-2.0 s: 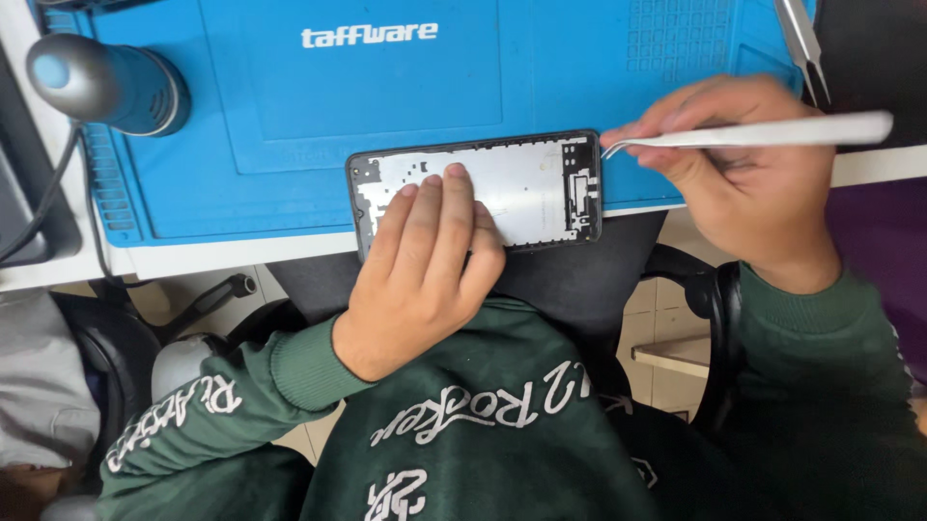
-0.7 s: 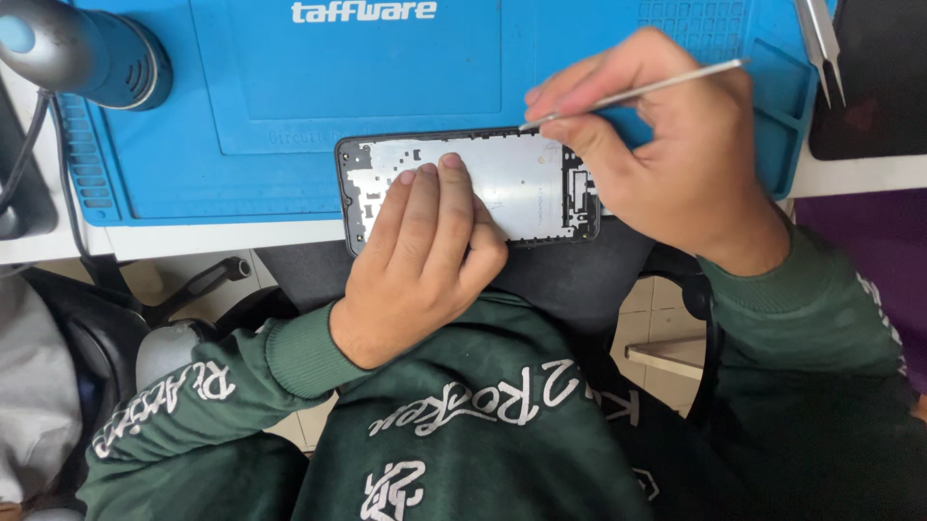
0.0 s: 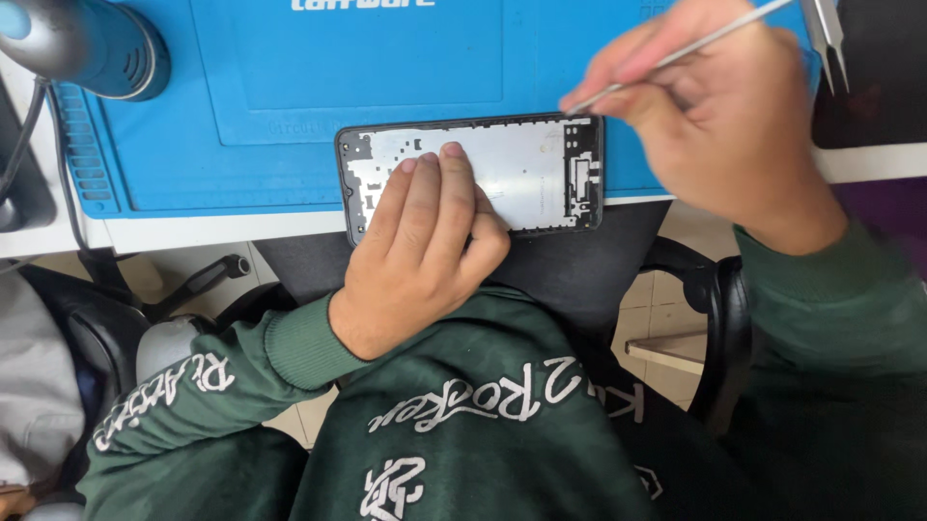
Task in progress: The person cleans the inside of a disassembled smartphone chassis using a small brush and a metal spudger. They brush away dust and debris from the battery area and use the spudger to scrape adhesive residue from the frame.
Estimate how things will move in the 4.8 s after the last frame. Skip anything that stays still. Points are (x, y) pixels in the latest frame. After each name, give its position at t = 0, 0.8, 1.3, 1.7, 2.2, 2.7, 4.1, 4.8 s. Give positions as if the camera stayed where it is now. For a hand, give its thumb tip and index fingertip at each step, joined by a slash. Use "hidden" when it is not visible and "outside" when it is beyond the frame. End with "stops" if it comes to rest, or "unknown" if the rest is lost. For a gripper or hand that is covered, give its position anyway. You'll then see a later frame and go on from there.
curved metal tweezers: (678, 55) (681, 75) (511, 49) (400, 92) (396, 64) (387, 57) (508, 103) (373, 23)
left hand: (468, 199)/(462, 200) (473, 209)/(462, 204) (464, 214)/(449, 187) (461, 213)/(444, 183) (462, 214)/(436, 186) (448, 209)/(430, 185) (447, 204)/(430, 187) (451, 199)/(421, 193)
right hand: (607, 80)/(635, 66) (610, 86)/(643, 82) (461, 93)/(479, 78) (343, 101)/(349, 97) (358, 101)/(369, 96) (355, 88)/(362, 98) (426, 120)/(437, 104) (327, 89)/(345, 67)

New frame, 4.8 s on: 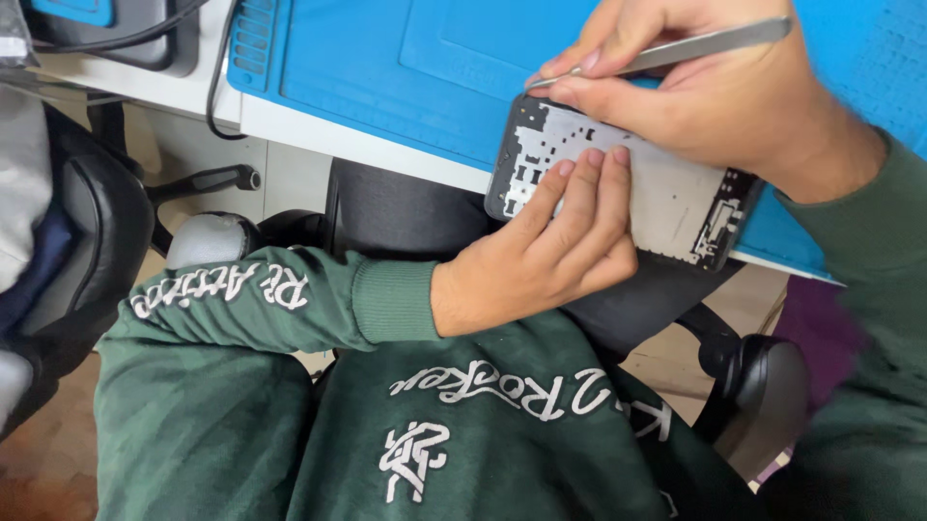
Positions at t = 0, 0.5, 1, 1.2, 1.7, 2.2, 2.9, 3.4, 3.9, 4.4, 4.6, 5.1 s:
curved metal tweezers: (659, 56) (685, 28) (662, 51) (661, 59) (748, 114) (800, 134) (919, 176) (909, 227) (897, 243) (898, 253) (857, 331) (915, 254)
left hand: (603, 227)/(583, 212) (603, 226)/(581, 212) (597, 226)/(584, 207) (602, 225)/(585, 205) (599, 220)/(582, 206) (598, 224)/(596, 199) (623, 230)/(631, 210) (629, 243)/(635, 221) (626, 242)/(634, 225) (624, 237)/(639, 218) (623, 235)/(645, 215) (626, 234)/(651, 213)
right hand: (567, 90)/(604, 81) (583, 59)/(609, 54) (574, 84)/(611, 75) (574, 82)/(610, 73) (658, 110)/(694, 120) (710, 135)/(735, 143) (800, 173)/(833, 180) (837, 209)/(861, 227) (810, 221)/(843, 241) (817, 232)/(848, 250) (781, 291)/(808, 301) (822, 218)/(859, 242)

